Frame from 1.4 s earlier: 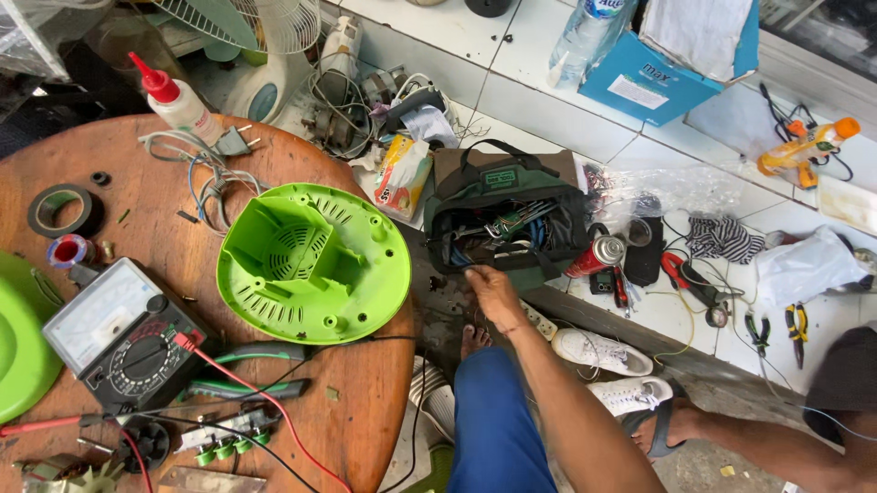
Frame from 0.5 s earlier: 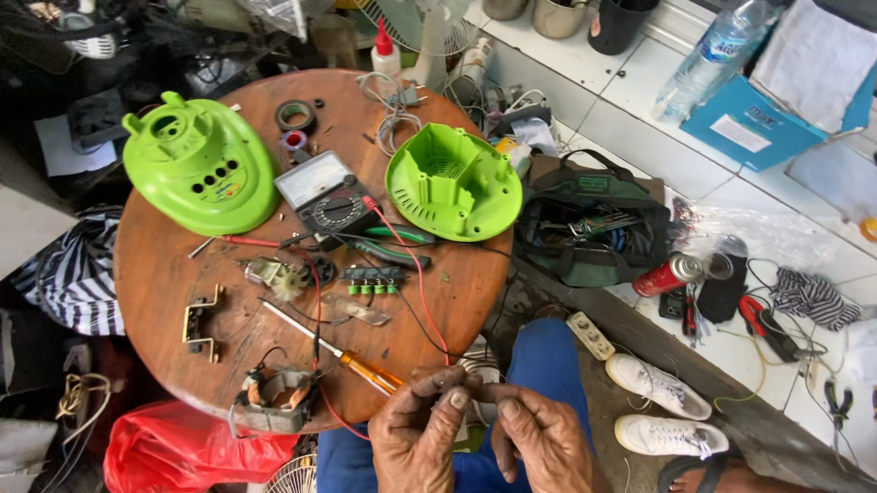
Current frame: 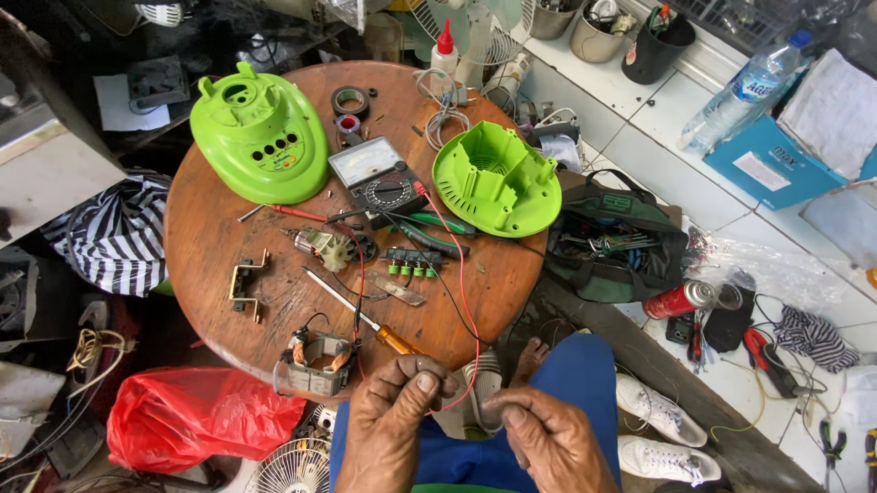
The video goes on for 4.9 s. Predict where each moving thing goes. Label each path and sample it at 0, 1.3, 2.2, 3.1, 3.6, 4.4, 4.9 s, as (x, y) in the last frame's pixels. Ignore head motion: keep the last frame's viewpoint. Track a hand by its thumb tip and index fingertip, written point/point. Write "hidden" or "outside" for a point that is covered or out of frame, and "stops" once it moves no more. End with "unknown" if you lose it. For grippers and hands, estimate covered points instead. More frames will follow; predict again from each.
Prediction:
flat metal blade: (400, 290) (400, 290) (400, 290) (387, 286) (433, 406) (420, 400) (413, 419)
small component with thin wire leads: (447, 385) (441, 404) (432, 433) (358, 434) (390, 396) (379, 405) (387, 411)
left hand: (434, 376)/(445, 378) (419, 404)/(428, 397) (421, 430)/(425, 440) (343, 453)/(350, 454) (377, 414)/(380, 408) (368, 419)/(371, 413) (378, 424)/(380, 414)
right hand: (511, 410)/(485, 408) (452, 411)/(456, 436) (443, 423)/(443, 428) (399, 309)/(397, 286) (450, 425)/(416, 402) (432, 420)/(396, 384) (431, 422)/(392, 401)

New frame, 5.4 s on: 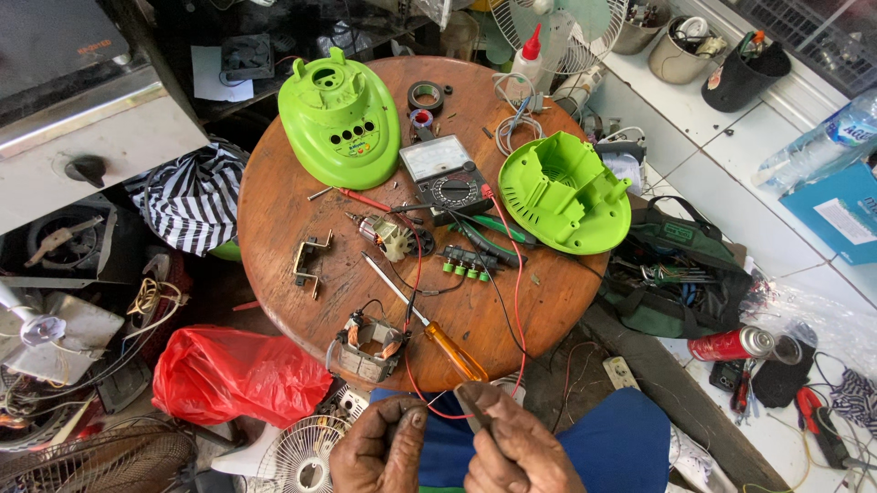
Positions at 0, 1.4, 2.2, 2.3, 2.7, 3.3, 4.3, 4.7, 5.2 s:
flat metal blade: (471, 412) (511, 408) (475, 414) (445, 435) (455, 415) hidden (461, 292) stops
small component with thin wire leads: (432, 401) (442, 422) (431, 407) (427, 406) (426, 411) (419, 412) (426, 401) (471, 391) (480, 416)
small scrap of sandpaper: (534, 281) (534, 281) (534, 281) (534, 281) (534, 281) (534, 281) (547, 275) (480, 387) (486, 421)
left hand: (417, 412)/(419, 409) (430, 435)/(441, 441) (415, 422)/(424, 428) (416, 418)/(423, 423) (412, 425)/(414, 425) (402, 430)/(407, 427) (412, 414)/(418, 419) (461, 401)/(456, 395) (471, 425)/(462, 424)
right hand: (501, 421)/(463, 381) (519, 406)/(478, 388) (498, 422)/(456, 388) (478, 432)/(438, 401) (473, 420)/(435, 390) (479, 313)/(469, 287) (545, 280)/(547, 279) (487, 401)/(485, 389) (495, 429)/(477, 414)

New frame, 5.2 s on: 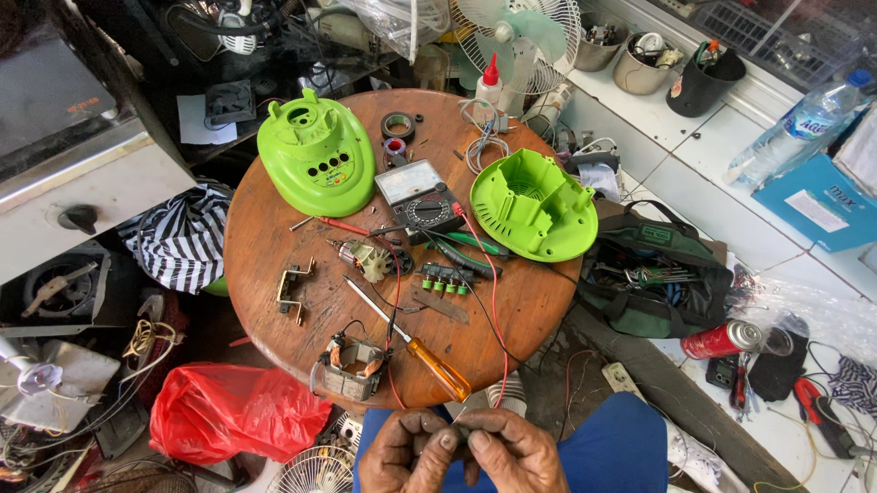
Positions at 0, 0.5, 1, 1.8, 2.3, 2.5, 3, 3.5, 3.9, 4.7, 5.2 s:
small scrap of sandpaper: (465, 430) (454, 434) (458, 417) (459, 413) (459, 410) (457, 414) (456, 413) (454, 411) (452, 418) stops
left hand: (450, 435)/(443, 435) (442, 437)/(442, 438) (439, 437)/(440, 442) (441, 440)/(446, 442) (440, 429)/(450, 437) (441, 432)/(447, 438) (448, 437)/(451, 443) (431, 435)/(434, 438) (441, 438)/(441, 442) (432, 439)/(437, 444) (443, 428)/(445, 438)
right hand: (475, 437)/(458, 424) (463, 438)/(455, 434) (468, 420)/(467, 409) (518, 398)/(529, 373) (465, 417)/(468, 405) (462, 421)/(466, 405) (473, 417)/(486, 395) (461, 417)/(465, 388) (457, 425)/(465, 396) (515, 384)/(528, 360) (465, 421)/(466, 372)

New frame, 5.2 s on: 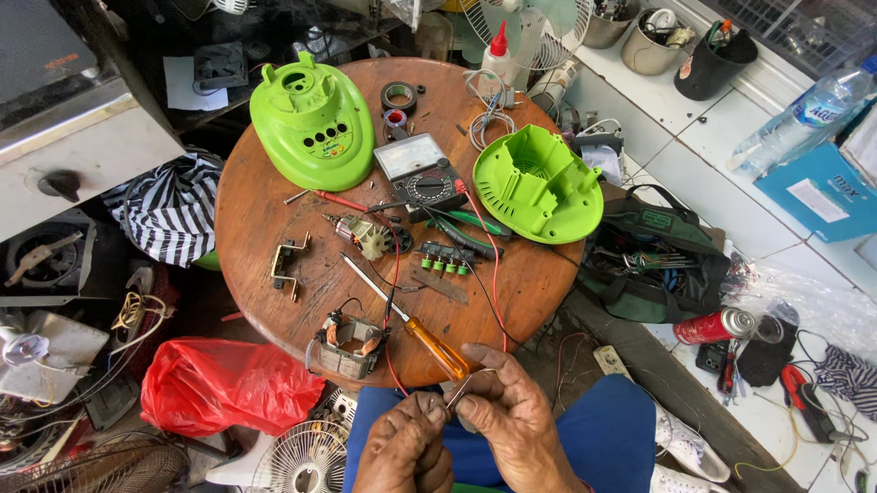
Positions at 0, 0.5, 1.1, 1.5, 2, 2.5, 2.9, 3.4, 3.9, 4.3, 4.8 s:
left hand: (442, 406)/(443, 416) (442, 418)/(414, 447) (439, 418)/(440, 415) (442, 421)/(441, 411) (450, 424)/(451, 416) (431, 410)/(436, 414) (435, 408)/(443, 407) (433, 411)/(438, 416) (433, 410)/(440, 410) (436, 412)/(444, 417) (430, 417)/(432, 419)
right hand: (464, 401)/(465, 351) (475, 393)/(483, 362) (472, 397)/(473, 386) (467, 400)/(471, 390) (472, 402)/(492, 383) (483, 389)/(501, 368) (462, 391)/(483, 374) (502, 368)/(523, 353) (458, 395)/(481, 379) (456, 401)/(473, 386) (478, 389)/(497, 374)

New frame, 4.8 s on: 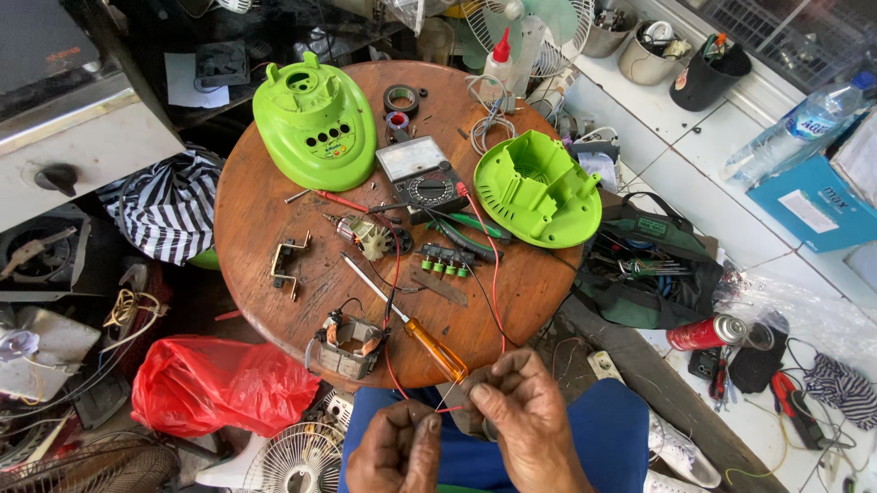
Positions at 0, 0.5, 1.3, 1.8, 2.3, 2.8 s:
left hand: (431, 419)/(433, 421) (437, 421)/(436, 418) (428, 413)/(432, 419) (436, 417)/(449, 414) (451, 421)/(440, 397) (448, 418)/(451, 415)
right hand: (480, 391)/(497, 376) (464, 405)/(481, 389) (498, 381)/(519, 370) (461, 405)/(482, 391) (470, 399)/(493, 388) (469, 407)/(497, 400)

